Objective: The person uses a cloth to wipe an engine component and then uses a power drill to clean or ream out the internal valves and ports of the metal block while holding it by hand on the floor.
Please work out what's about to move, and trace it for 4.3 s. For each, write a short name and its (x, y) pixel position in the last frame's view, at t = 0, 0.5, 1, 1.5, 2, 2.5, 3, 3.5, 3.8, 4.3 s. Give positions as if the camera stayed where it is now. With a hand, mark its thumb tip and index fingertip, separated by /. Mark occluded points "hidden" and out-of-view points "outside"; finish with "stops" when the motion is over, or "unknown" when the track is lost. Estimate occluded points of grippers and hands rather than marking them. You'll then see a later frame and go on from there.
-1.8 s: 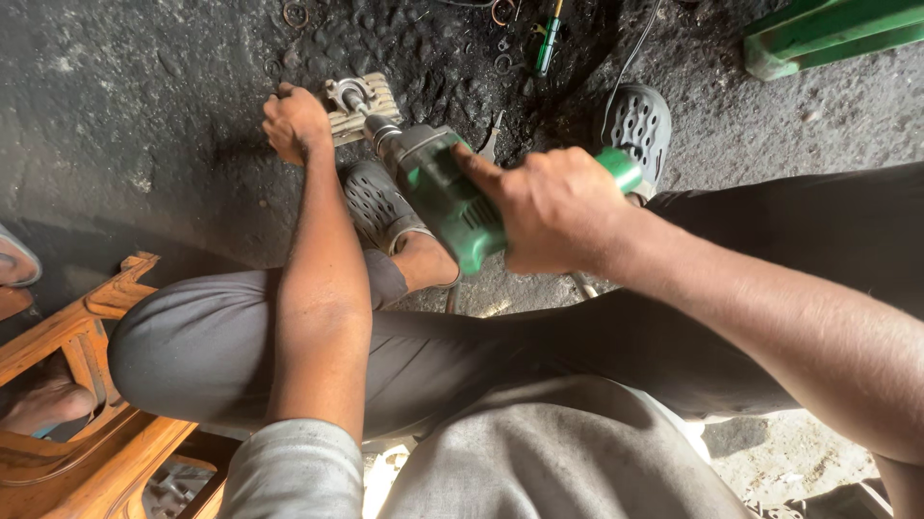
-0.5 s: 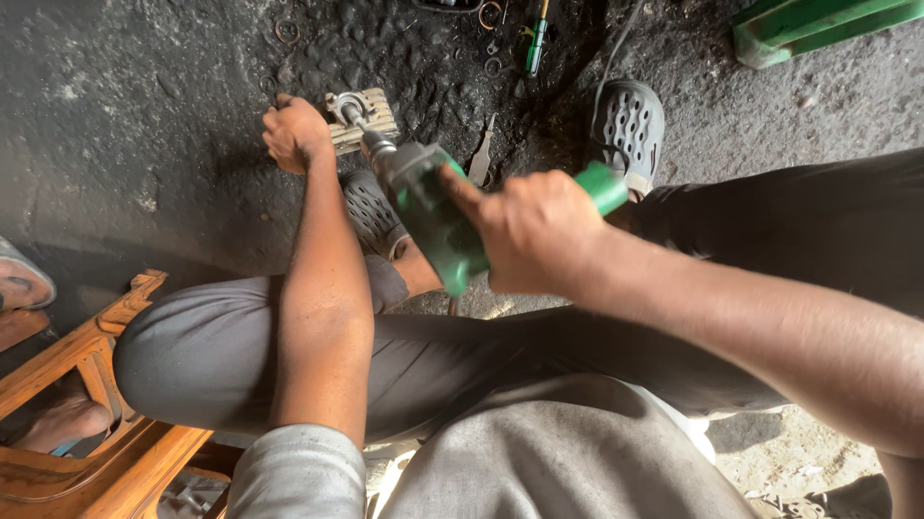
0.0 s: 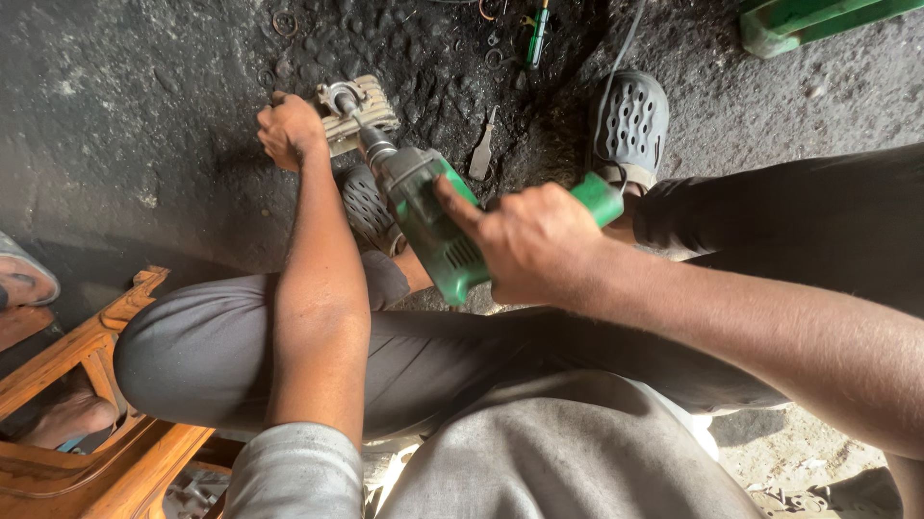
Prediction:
green power drill: (445, 223) (448, 234) (451, 198) (434, 187) (443, 188) (448, 213) (467, 225) (486, 233) (462, 233) (458, 216)
left hand: (270, 96)/(291, 112) (270, 94)/(284, 111) (268, 97)/(285, 109) (269, 94)/(272, 111) (272, 86)/(286, 103) (323, 57)/(320, 67) (345, 45)/(323, 43) (345, 47)/(330, 47) (340, 42)/(335, 54) (334, 38)/(329, 52)
right hand: (511, 268)/(455, 185) (498, 265)/(435, 186) (515, 246)/(461, 140) (507, 234)/(451, 123) (523, 234)/(467, 130) (508, 251)/(474, 166) (496, 244)/(452, 192) (505, 278)/(462, 242) (493, 262)/(454, 198) (511, 263)/(487, 174)

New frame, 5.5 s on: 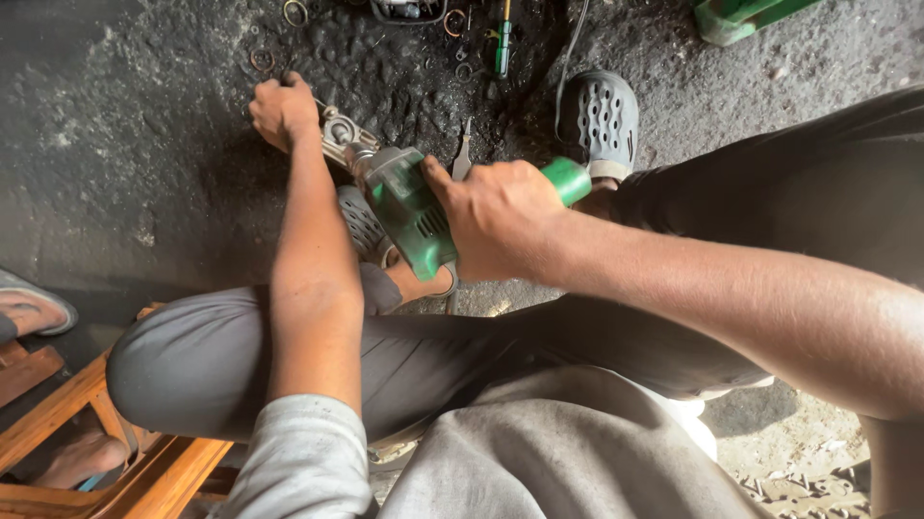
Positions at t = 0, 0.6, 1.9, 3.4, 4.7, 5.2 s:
green power drill: (416, 209) (432, 249) (426, 253) (447, 168) (313, 170) (272, 111)
finned metal engine cylinder head: (341, 136) (350, 129) (368, 138) (356, 147) (367, 145) (370, 137)
left hand: (290, 77)/(284, 89) (289, 70)/(292, 93) (315, 107)/(317, 124) (316, 83)/(306, 81) (330, 65)/(323, 64) (323, 62)/(318, 68)
right hand: (474, 243)/(430, 146) (468, 295)/(439, 218) (491, 293)/(438, 207) (499, 222)/(470, 128) (370, 137)/(315, 137) (356, 123)/(314, 122)

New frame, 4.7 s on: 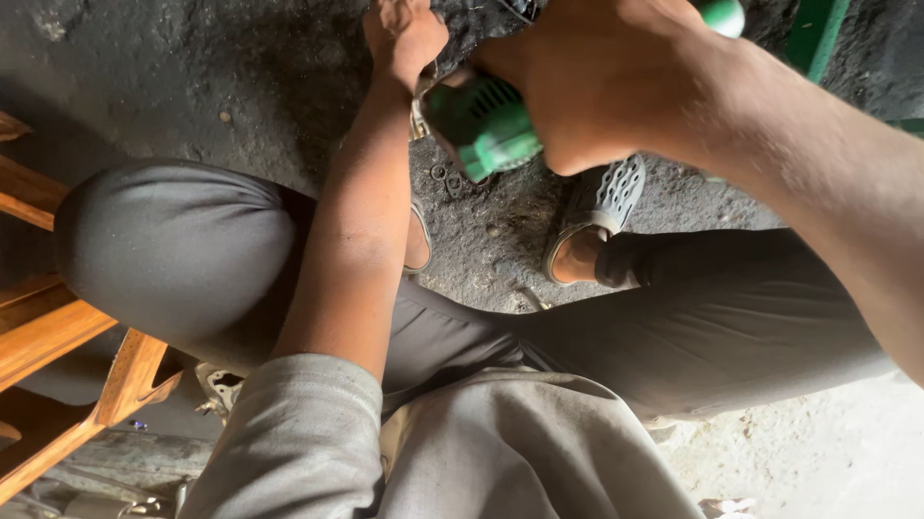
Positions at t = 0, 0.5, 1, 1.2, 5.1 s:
green power drill: (488, 123) (500, 44) (490, 61) (481, 47) (547, 148)
right hand: (582, 128)/(507, 92) (586, 108)/(523, 79) (594, 92)/(523, 58) (595, 102)/(524, 64) (633, 166)/(547, 118)

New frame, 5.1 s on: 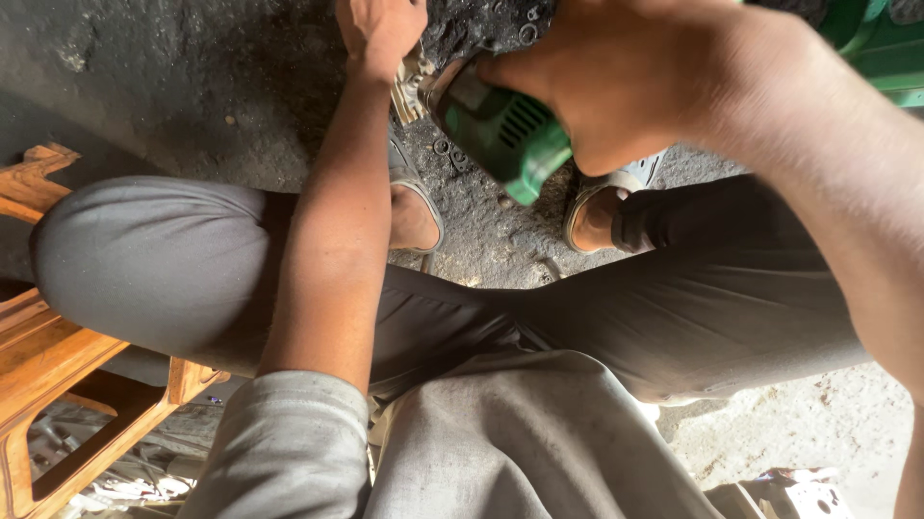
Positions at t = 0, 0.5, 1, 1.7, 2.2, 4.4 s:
green power drill: (502, 127) (507, 64) (504, 61) (478, 96) (504, 86) (524, 183)
right hand: (597, 136)/(502, 93) (592, 103)/(499, 64) (593, 105)/(504, 65) (574, 113)/(506, 72) (588, 128)/(543, 67) (591, 188)/(531, 138)

